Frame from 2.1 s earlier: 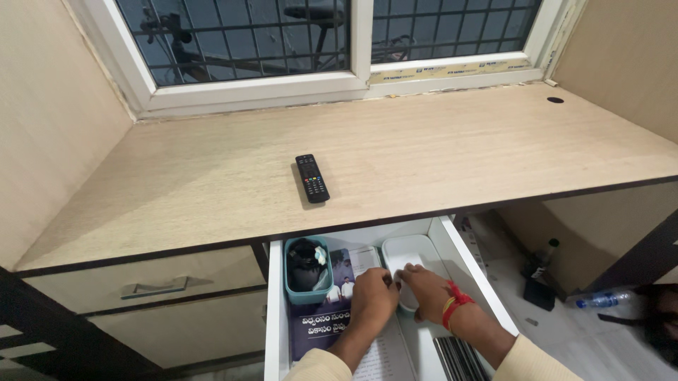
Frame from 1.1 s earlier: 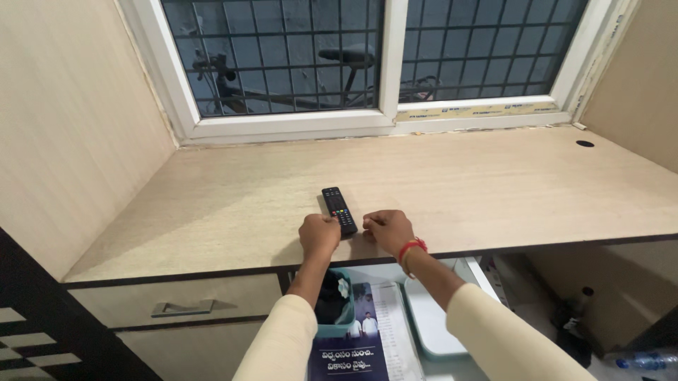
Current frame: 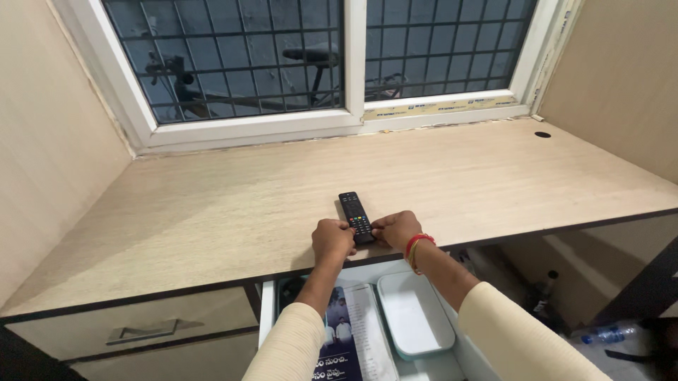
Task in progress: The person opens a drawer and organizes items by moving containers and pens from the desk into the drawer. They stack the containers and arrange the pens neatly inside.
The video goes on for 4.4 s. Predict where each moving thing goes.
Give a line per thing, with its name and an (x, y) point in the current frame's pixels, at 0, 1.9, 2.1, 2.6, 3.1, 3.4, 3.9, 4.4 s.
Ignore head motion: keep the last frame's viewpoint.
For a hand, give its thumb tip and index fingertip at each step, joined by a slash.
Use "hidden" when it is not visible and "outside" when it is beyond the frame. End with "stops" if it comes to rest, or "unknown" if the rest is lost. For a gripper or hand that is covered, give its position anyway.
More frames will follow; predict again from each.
small teal container with white lid: hidden outside outside (413, 319) (417, 306) (419, 307) (419, 287) (420, 285)
right hand: (374, 230)/(373, 226) outside (384, 347)/(399, 367) (431, 304)/(434, 282) (438, 300)/(429, 287) (421, 337)/(417, 295) (439, 323)/(413, 289) (437, 313)/(417, 286)

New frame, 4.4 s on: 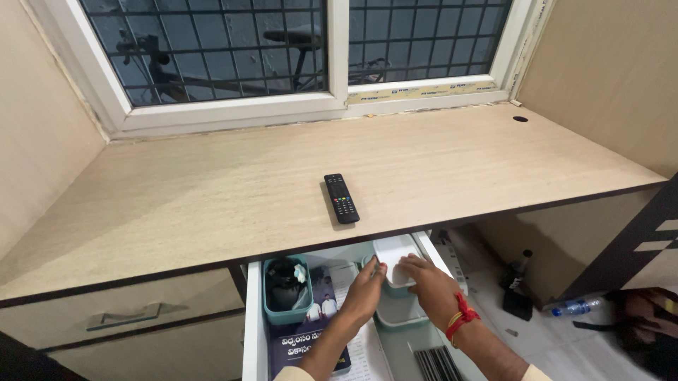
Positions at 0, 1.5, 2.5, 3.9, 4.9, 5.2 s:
bunch of black pens: (438, 367) outside outside outside outside outside
left hand: (383, 266)/(375, 259) outside outside outside outside (388, 364)/(392, 351)
right hand: (416, 289)/(398, 264) outside outside outside outside (440, 365)/(421, 349)

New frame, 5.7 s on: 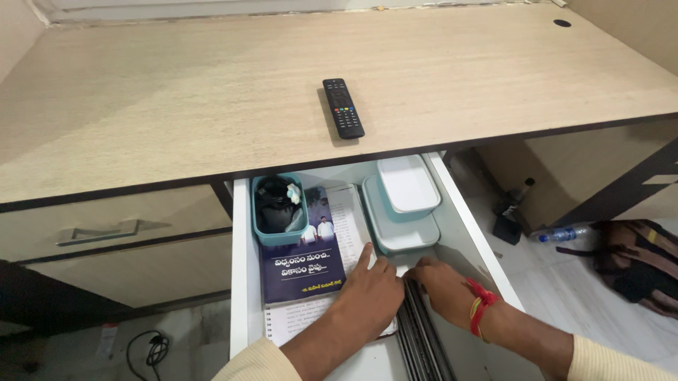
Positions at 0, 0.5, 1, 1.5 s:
bunch of black pens: (421, 333) (423, 332) (416, 314) (416, 314)
left hand: (383, 301)/(386, 290) (390, 307)/(393, 296) (353, 123)/(351, 129) (330, 114)/(327, 121)
right hand: (437, 288)/(405, 281) (435, 288)/(407, 277) (385, 132)/(379, 135) (355, 117)/(355, 115)

